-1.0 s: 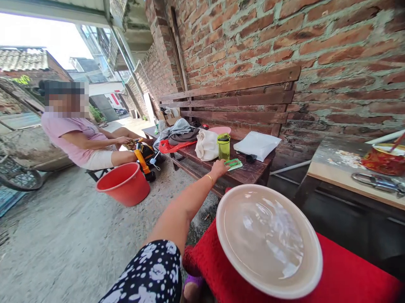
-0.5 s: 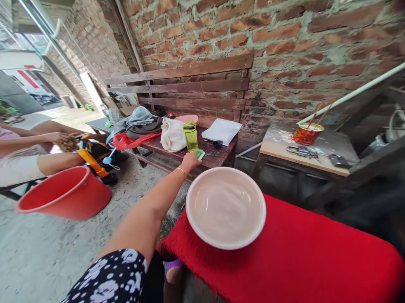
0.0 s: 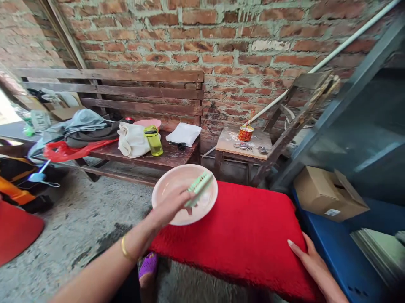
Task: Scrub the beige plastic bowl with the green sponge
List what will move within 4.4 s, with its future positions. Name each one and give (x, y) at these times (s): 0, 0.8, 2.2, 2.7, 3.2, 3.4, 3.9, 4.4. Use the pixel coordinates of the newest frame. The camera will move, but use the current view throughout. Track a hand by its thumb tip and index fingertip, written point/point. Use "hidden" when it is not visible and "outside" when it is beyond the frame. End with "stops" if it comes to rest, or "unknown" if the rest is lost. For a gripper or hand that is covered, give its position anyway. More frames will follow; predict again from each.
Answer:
green scrub brush: (200, 188) (269, 258) (234, 241) (242, 230) (234, 232) (231, 232) (230, 232) (240, 225)
left hand: (194, 192)/(196, 195) (256, 285)/(254, 266) (223, 264)/(225, 237) (223, 273)/(224, 241) (220, 279)/(223, 243) stops

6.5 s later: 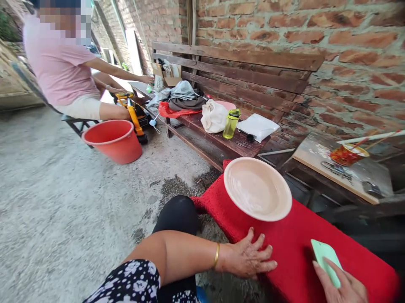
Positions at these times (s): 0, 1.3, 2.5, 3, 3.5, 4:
green scrub brush: hidden (297, 221) hidden (331, 294) outside outside
left hand: (262, 277)/(275, 263) (248, 265)/(268, 259) (236, 253)/(259, 239) (235, 249)/(257, 236) stops

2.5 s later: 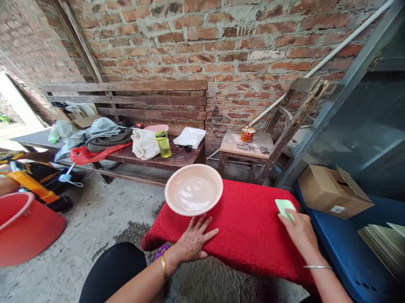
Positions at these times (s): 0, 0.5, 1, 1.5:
green scrub brush: hidden (264, 232) (268, 255) (307, 263)

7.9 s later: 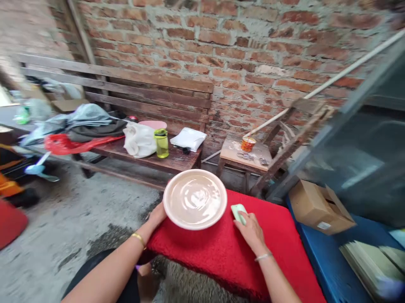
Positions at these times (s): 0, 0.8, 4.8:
green scrub brush: (240, 214) (253, 209) hidden
right hand: (242, 222)/(243, 214) (254, 209)/(259, 208) unknown

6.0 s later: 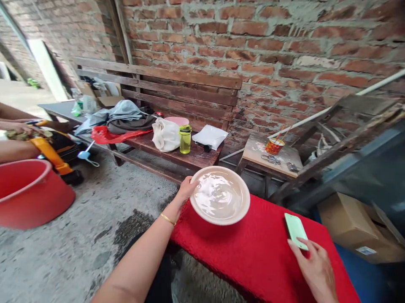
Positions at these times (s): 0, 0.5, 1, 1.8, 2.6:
green scrub brush: (296, 231) (266, 240) (282, 286) outside outside
left hand: (198, 183)/(195, 180) (211, 194)/(211, 186) (215, 203)/(217, 199) (217, 220)/(218, 212) (216, 221)/(217, 214)
right hand: (288, 242)/(292, 240) (261, 246)/(262, 235) (263, 268)/(263, 254) (255, 288)/(257, 272) outside

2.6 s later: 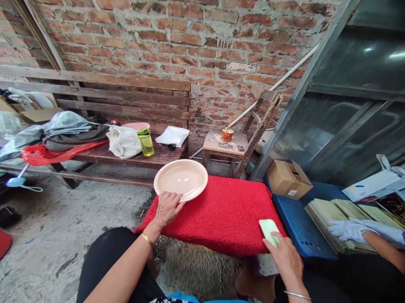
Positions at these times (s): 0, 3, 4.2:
green scrub brush: (270, 232) hidden (228, 204)

